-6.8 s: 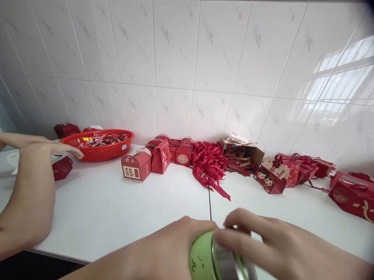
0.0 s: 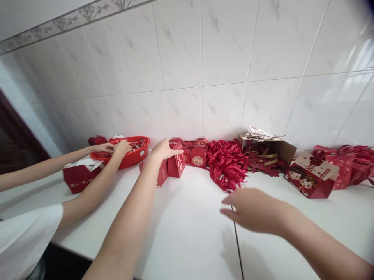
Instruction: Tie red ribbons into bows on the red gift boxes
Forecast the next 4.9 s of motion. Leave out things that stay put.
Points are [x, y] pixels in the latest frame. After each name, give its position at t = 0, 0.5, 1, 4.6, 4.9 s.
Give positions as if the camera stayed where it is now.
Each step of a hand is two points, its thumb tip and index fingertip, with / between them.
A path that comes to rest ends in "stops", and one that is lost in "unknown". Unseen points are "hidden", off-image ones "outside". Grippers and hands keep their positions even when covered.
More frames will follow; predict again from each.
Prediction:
red floral gift box with gold calligraphy: [176, 161] [186, 155] [213, 162] [218, 181] [216, 175]
tan handle strap: hidden hidden hidden [232, 164] [252, 156]
left hand: [182, 154]/[173, 145] [184, 142]/[174, 124] [200, 140]/[181, 112] [227, 173]/[234, 178] [211, 150]/[217, 155]
right hand: [227, 208]/[230, 213] [244, 144]/[248, 135] [234, 152]/[248, 127] [244, 163]/[240, 167] [250, 146]/[248, 143]

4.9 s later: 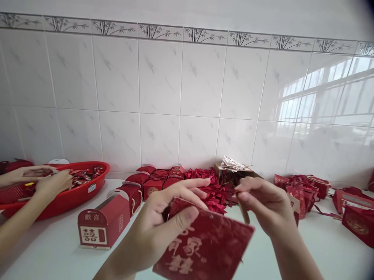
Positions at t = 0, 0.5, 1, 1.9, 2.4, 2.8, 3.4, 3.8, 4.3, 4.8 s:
red floral gift box with gold calligraphy: [202, 243] [204, 211] [206, 212] [210, 217] [224, 206] [215, 218] [222, 216] [223, 217] [224, 215] [229, 212]
tan handle strap: [244, 211] [224, 222] [221, 223] [225, 222] [195, 198] [182, 213] [197, 232] [196, 229] [196, 227] [198, 240]
left hand: [197, 208]/[205, 215] [200, 197]/[208, 193] [206, 204]/[216, 198] [221, 226]/[218, 202] [191, 198]/[189, 200] [173, 192]/[167, 174] [208, 223]/[225, 215] [207, 216]/[223, 213] [207, 215]/[222, 216] [214, 229]/[224, 230]
right hand: [239, 194]/[238, 192] [227, 209]/[223, 212] [222, 211]/[218, 211] [221, 204]/[234, 203] [227, 198]/[240, 197] [218, 234]/[232, 225] [222, 230]/[236, 223] [225, 228]/[239, 221] [226, 226]/[238, 220] [230, 235]/[243, 227]

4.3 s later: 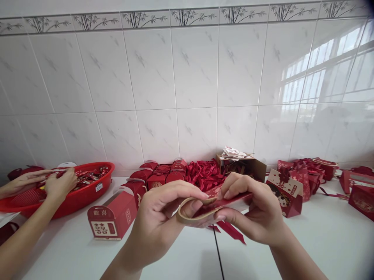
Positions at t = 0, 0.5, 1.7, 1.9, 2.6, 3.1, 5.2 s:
red floral gift box with gold calligraphy: [215, 204] [220, 200] [210, 206] [211, 208] [191, 218] [259, 144] hidden
tan handle strap: [187, 217] [188, 229] [184, 222] [184, 217] [179, 182] [273, 136] hidden
red mailbox-shaped gift box: [112, 215] [112, 215] [112, 215] [112, 215] [112, 215] [112, 215] [137, 222]
left hand: [199, 204]/[213, 204] [205, 217]/[213, 218] [197, 215]/[205, 219] [196, 213]/[204, 213] [191, 186]/[187, 179] [186, 181]/[178, 165] [151, 193]/[137, 202]
right hand: [218, 213]/[230, 207] [221, 222]/[234, 214] [207, 214]/[212, 212] [209, 211]/[212, 211] [196, 196]/[202, 192] [269, 152]/[271, 155] unknown

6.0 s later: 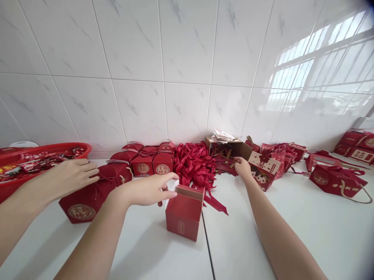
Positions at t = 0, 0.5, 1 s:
red mailbox-shaped gift box: [162, 209] [185, 212] [184, 211]
right hand: [235, 156]/[235, 156] [229, 164]/[228, 160] [225, 164]/[227, 159]

